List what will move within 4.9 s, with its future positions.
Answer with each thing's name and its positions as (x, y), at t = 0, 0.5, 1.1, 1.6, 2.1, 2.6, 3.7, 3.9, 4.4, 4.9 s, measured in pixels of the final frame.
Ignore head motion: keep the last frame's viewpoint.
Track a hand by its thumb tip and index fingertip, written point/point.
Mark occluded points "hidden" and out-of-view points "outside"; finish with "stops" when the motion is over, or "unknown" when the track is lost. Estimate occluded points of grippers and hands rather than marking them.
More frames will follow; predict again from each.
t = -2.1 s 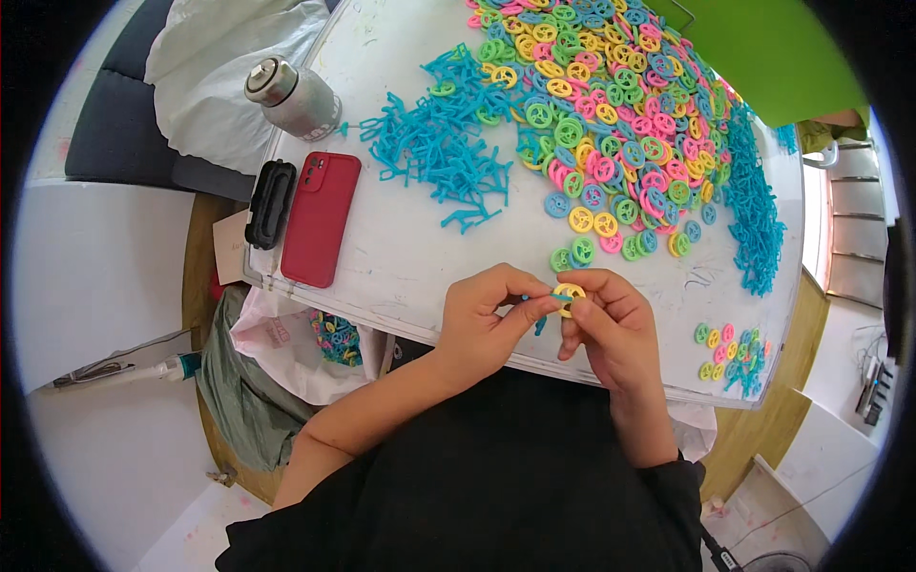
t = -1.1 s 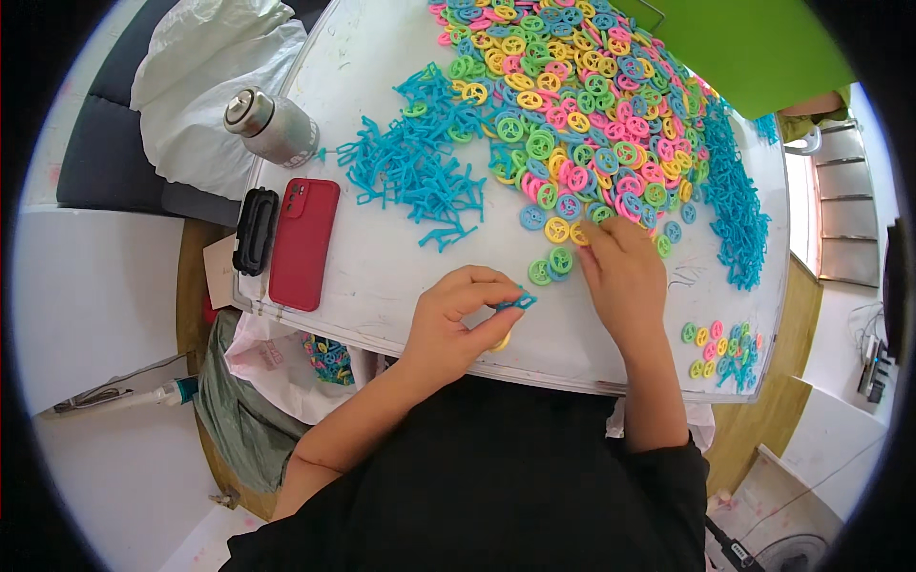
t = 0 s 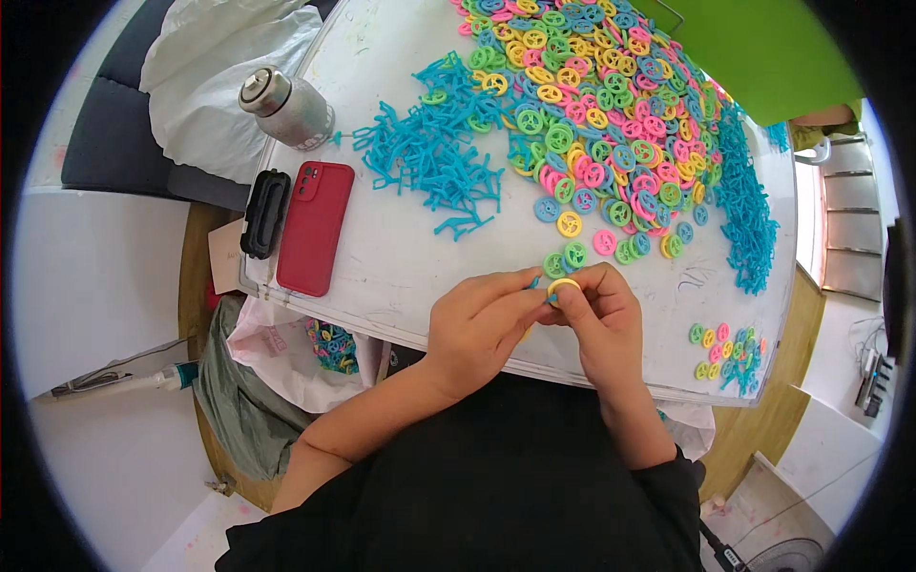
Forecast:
blue plastic toy bike frame: (545, 293) (532, 317) (463, 336) hidden hidden hidden hidden hidden hidden hidden
yellow plastic wheel: (528, 332) (516, 351) (446, 370) hidden hidden hidden hidden hidden hidden hidden
yellow plastic wheel: (564, 292) (561, 318) (476, 328) hidden hidden hidden hidden hidden hidden hidden
blue plastic toy bike frame: (461, 226) (461, 226) (461, 226) (461, 226) (461, 235) (494, 277) (535, 315) (541, 321) (534, 312) (542, 311)
green plastic wheel: (575, 253) (575, 253) (575, 253) (575, 253) (578, 260) (590, 269) (562, 314) (559, 318) (566, 308) (566, 303)
left hand: (537, 311)/(540, 292) (543, 334)/(541, 292) (443, 347)/(437, 321) (411, 330)/(405, 315) (457, 260)/(454, 244) (480, 291)/(477, 278) (529, 323)/(542, 298) (514, 313)/(530, 301) (538, 322)/(543, 307) (536, 319)/(541, 300)
right hand: (567, 283)/(565, 278) (561, 337)/(553, 288) (539, 338)/(534, 282) (590, 290)/(590, 257) (574, 274)/(578, 245) (587, 282)/(586, 256) (561, 322)/(555, 310) (560, 321)/(551, 311) (571, 309)/(562, 301) (572, 294)/(564, 280)

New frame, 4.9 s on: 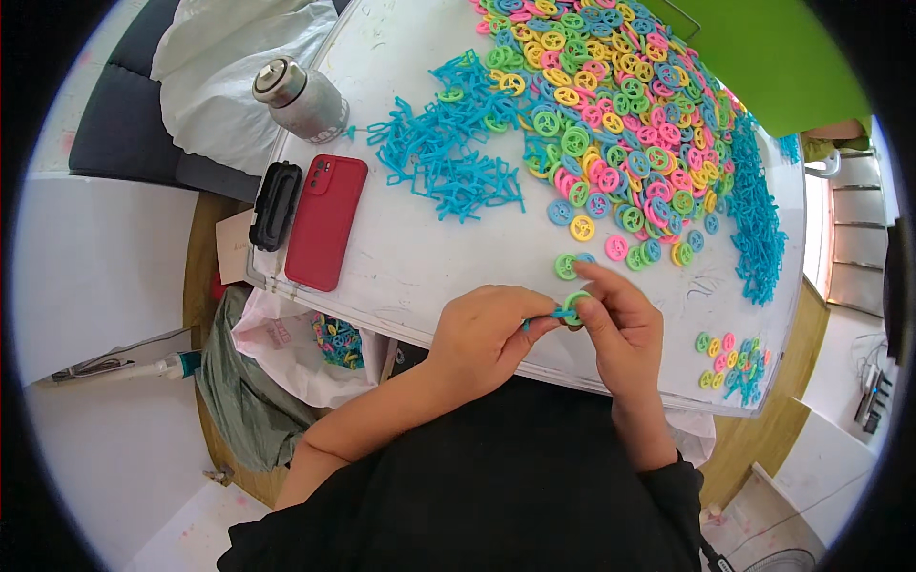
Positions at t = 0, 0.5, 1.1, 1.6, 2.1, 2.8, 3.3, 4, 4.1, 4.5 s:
blue plastic toy bike frame: (552, 315) (546, 323) (517, 312) (530, 322) (518, 297) (544, 305) (518, 308) (311, 341) (311, 341) hidden
green plastic wheel: (577, 307) (569, 312) (546, 296) (516, 356) (506, 336) (505, 343) (504, 348) hidden hidden hidden
green plastic wheel: (565, 266) (565, 266) (565, 266) (565, 266) (569, 262) (559, 288) (545, 307) (306, 343) (306, 343) hidden
left hand: (545, 322)/(552, 303) (547, 329)/(548, 313) (519, 292)/(520, 285) (532, 341)/(538, 307) (522, 312)/(521, 292) (534, 315)/(540, 290) (528, 325)/(517, 286) (309, 346)/(292, 330) (314, 344)/(296, 327) (442, 379)/(437, 358)
right hand: (582, 298)/(574, 283) (562, 333)/(567, 285) (533, 356)/(524, 335) (551, 345)/(544, 310) (582, 268)/(578, 251) (562, 282)/(555, 276) (553, 319)/(540, 284) (538, 267)/(534, 229) (531, 251)/(527, 215) (525, 274)/(515, 254)

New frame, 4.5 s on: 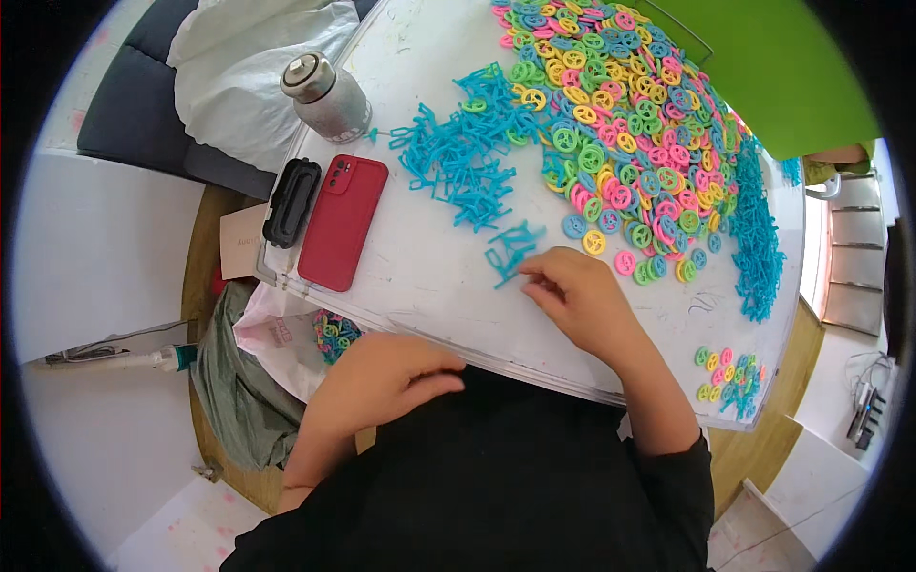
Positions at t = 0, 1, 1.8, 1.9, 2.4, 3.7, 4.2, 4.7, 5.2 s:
light blue plastic wheel: (603, 283) (603, 283) (585, 313) (584, 310) (585, 310) (540, 331) (565, 337) (572, 338) (557, 338)
blue plastic toy bike frame: (507, 263) (538, 343) (559, 310) (559, 307) (547, 317) (516, 318) (542, 315) (558, 319) (553, 321)
light blue plastic wheel: (574, 226) (574, 226) (574, 226) (574, 226) (574, 226) (563, 253) (596, 282) (577, 309) (574, 313)
blue plastic toy bike frame: (518, 239) (526, 281) stops
left hand: (454, 383)/(448, 362) (518, 354)/(535, 333) (548, 326)/(557, 301) (547, 324)/(555, 299) (550, 329)/(555, 295) (500, 309)/(521, 292) (528, 312)/(536, 290) (546, 324)/(552, 307) (546, 324)/(547, 310)
right hand: (538, 284)/(530, 264) (575, 340)/(580, 329) (577, 312)/(573, 301) (578, 307)/(574, 303) (577, 310)/(579, 284) (569, 274)/(572, 247) (591, 293)/(590, 277) (575, 303)/(570, 299) (580, 306)/(577, 285)

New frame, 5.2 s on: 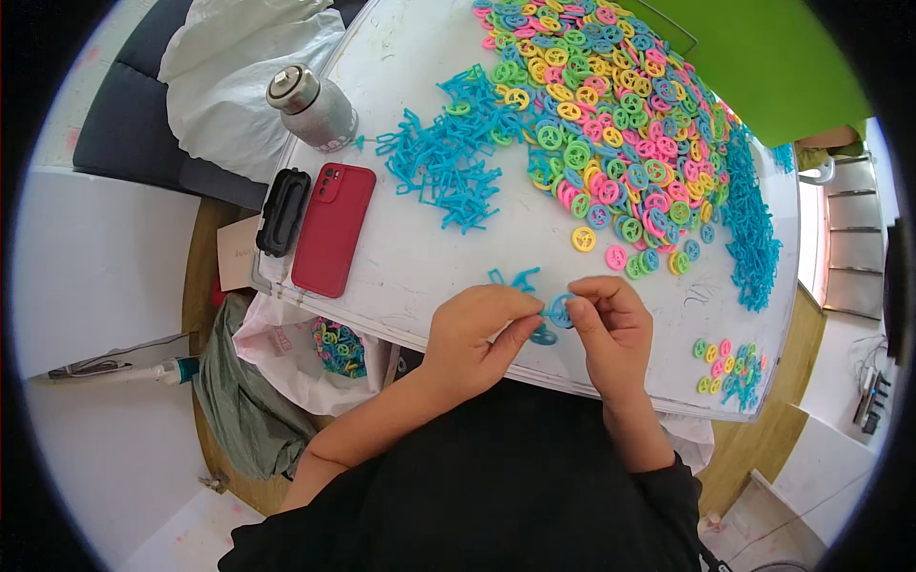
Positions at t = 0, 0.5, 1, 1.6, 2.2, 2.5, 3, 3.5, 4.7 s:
light blue plastic wheel: (563, 310) (558, 316) (549, 331) hidden hidden hidden hidden hidden hidden
blue plastic toy bike frame: (514, 280) (514, 280) (514, 280) (513, 289) (546, 346) (515, 318) (520, 321) (523, 318) (550, 292)
green plastic wheel: hidden (635, 266) (635, 266) (635, 266) (635, 266) (625, 269) (576, 279) (576, 279) (571, 295)
green plastic wheel: hidden hidden hidden hidden hidden hidden (606, 271) (580, 274) (580, 274)
light blue plastic wheel: hidden hidden hidden hidden hidden hidden (613, 276) (628, 272) (646, 270)
left hand: (536, 323)/(536, 309) (532, 329)/(534, 318) (521, 332)/(520, 316) (314, 364)/(300, 340) (539, 364)/(545, 343) (514, 332)/(518, 310) (520, 335)/(523, 314) (522, 329)/(532, 311) (539, 312)/(546, 292)
right hand: (569, 303)/(565, 282) (550, 337)/(550, 292) (551, 343)/(541, 301) (541, 285)/(533, 267) (557, 363)/(558, 350) (630, 290)/(644, 256) (609, 295)/(612, 258) (622, 291)/(629, 262) (574, 293)/(569, 288)

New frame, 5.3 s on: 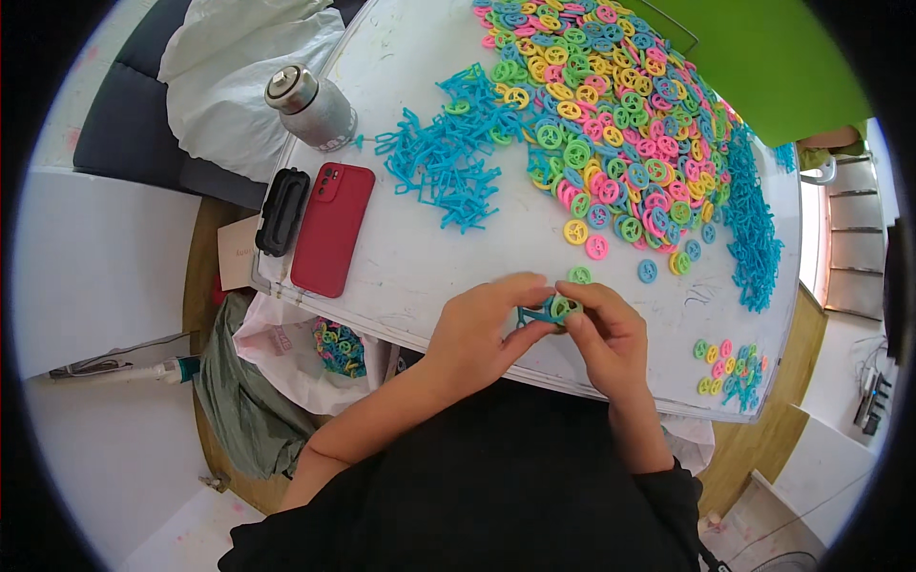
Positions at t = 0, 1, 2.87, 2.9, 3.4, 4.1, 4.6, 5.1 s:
blue plastic toy bike frame: (537, 315) (535, 318) (543, 332) (542, 330) (369, 360) hidden hidden hidden
green plastic wheel: (565, 307) (551, 327) (546, 346) (546, 343) (371, 373) hidden hidden hidden
green plastic wheel: (580, 276) (579, 278) (558, 310) (556, 312) (383, 342) hidden hidden hidden
blue plastic toy bike frame: hidden hidden hidden hidden hidden (474, 236) (506, 280) (543, 312)
left hand: (541, 322)/(540, 283) (520, 324)/(536, 314) (538, 324)/(536, 312) (537, 322)/(534, 310) (365, 347)/(363, 340) (428, 390)/(430, 366) (486, 294)/(484, 277) (530, 340)/(541, 313)
right hand: (570, 311)/(566, 282) (590, 288)/(591, 261) (555, 326)/(554, 285) (556, 322)/(555, 283) (557, 306)/(558, 253) (509, 252)/(506, 238) (533, 271)/(521, 241) (557, 330)/(555, 314)

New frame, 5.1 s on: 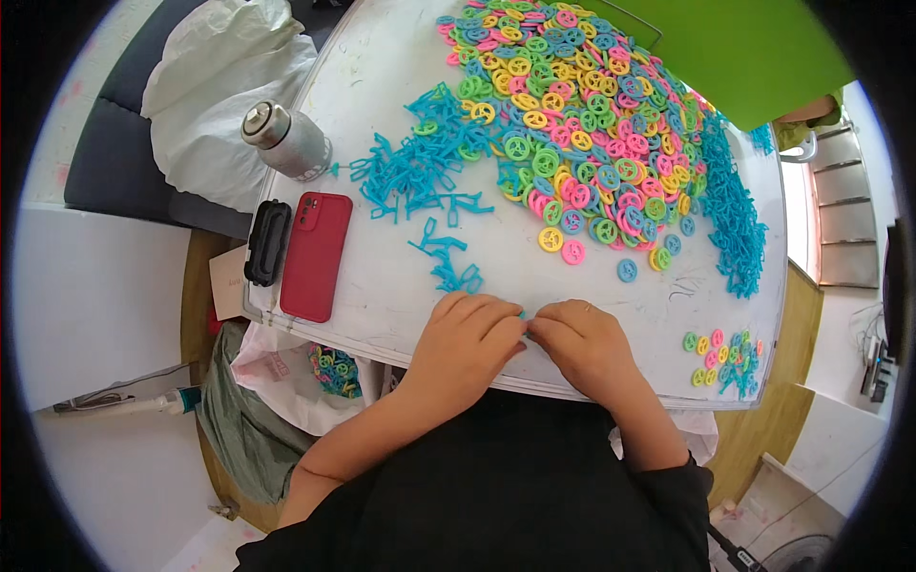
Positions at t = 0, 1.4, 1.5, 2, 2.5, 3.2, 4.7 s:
blue plastic toy bike frame: (525, 320) (524, 300) (526, 301) (518, 319) (517, 324) (516, 335) (538, 329)
yellow plastic wheel: (550, 239) (542, 304) (546, 304) (541, 309) (534, 318) (529, 332) (541, 335)
left hand: (515, 349)/(522, 322) (518, 318)/(520, 296) (522, 320)/(522, 298) (522, 326)/(516, 293) (522, 338)/(512, 304) (500, 342)/(520, 319) (520, 329)/(522, 316)
right hand: (540, 337)/(536, 321) (547, 304)/(538, 294) (548, 301)/(541, 295) (551, 307)/(542, 288) (542, 335)/(531, 307) (572, 253)/(564, 237) (550, 305)/(546, 302)

